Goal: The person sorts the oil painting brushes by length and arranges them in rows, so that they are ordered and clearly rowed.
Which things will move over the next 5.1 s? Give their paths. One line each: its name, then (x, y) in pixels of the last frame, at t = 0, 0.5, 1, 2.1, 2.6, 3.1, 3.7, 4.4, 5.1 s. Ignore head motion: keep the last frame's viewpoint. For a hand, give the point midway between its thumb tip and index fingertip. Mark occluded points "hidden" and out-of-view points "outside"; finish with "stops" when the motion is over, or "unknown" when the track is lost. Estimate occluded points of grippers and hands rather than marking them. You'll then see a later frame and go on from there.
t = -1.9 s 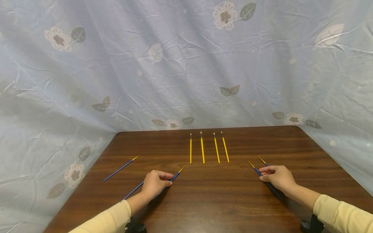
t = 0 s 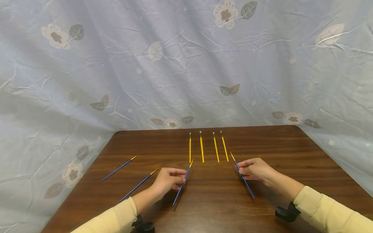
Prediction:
blue paintbrush with gold tip: (182, 183) (193, 185) (199, 187) (205, 189) stops
blue paintbrush with gold tip: (242, 175) (232, 179) (223, 184) (223, 186) stops
left hand: (186, 176) (195, 177) (200, 180) (206, 184) (207, 186) (207, 186) (206, 186) (206, 185) (205, 182)
right hand: (238, 169) (227, 171) (220, 176) (219, 180) (219, 181) (219, 180) (219, 180) (219, 179) (221, 176)

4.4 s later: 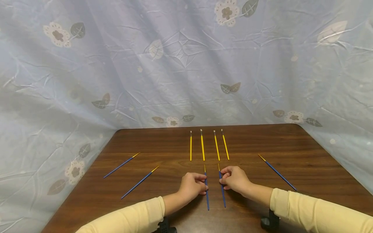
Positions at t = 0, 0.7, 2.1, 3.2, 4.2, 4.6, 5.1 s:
left hand: (207, 183) (206, 180) (163, 166) (145, 171) (147, 175) stops
right hand: (220, 177) (221, 174) (249, 157) (272, 161) (269, 166) stops

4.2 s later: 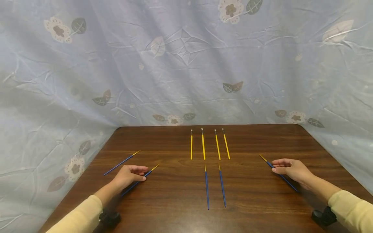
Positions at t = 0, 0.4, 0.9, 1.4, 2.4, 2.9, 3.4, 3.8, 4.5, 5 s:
blue paintbrush with gold tip: (140, 180) (140, 180) (140, 180) (141, 177) (150, 175) (162, 176) (173, 179) (179, 181) (189, 184) (190, 184)
blue paintbrush with gold tip: (279, 172) (278, 172) (278, 172) (278, 172) (270, 169) (262, 172) (253, 174) (245, 176) (238, 182) (238, 183)
left hand: (147, 173) (148, 174) (147, 174) (146, 173) (154, 167) (165, 167) (175, 171) (180, 172) (189, 175) (191, 175)
right hand: (270, 166) (270, 167) (271, 168) (271, 167) (263, 163) (255, 165) (247, 167) (240, 169) (235, 175) (234, 176)

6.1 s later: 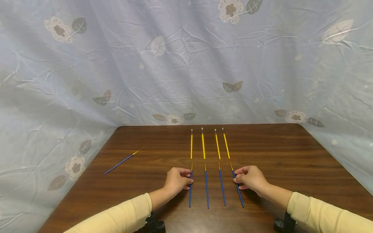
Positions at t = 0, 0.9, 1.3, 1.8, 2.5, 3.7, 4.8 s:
blue paintbrush with gold tip: (122, 162) (122, 162) (122, 162) (122, 162) (122, 162) (122, 162) (133, 160)
left hand: (192, 176) (191, 177) (189, 174) (160, 156) (127, 151) (127, 159) (136, 156)

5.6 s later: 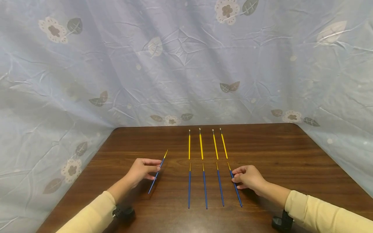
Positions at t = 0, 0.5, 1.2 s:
blue paintbrush with gold tip: (158, 172) (170, 181) (173, 184)
left hand: (161, 165) (172, 174) (175, 177)

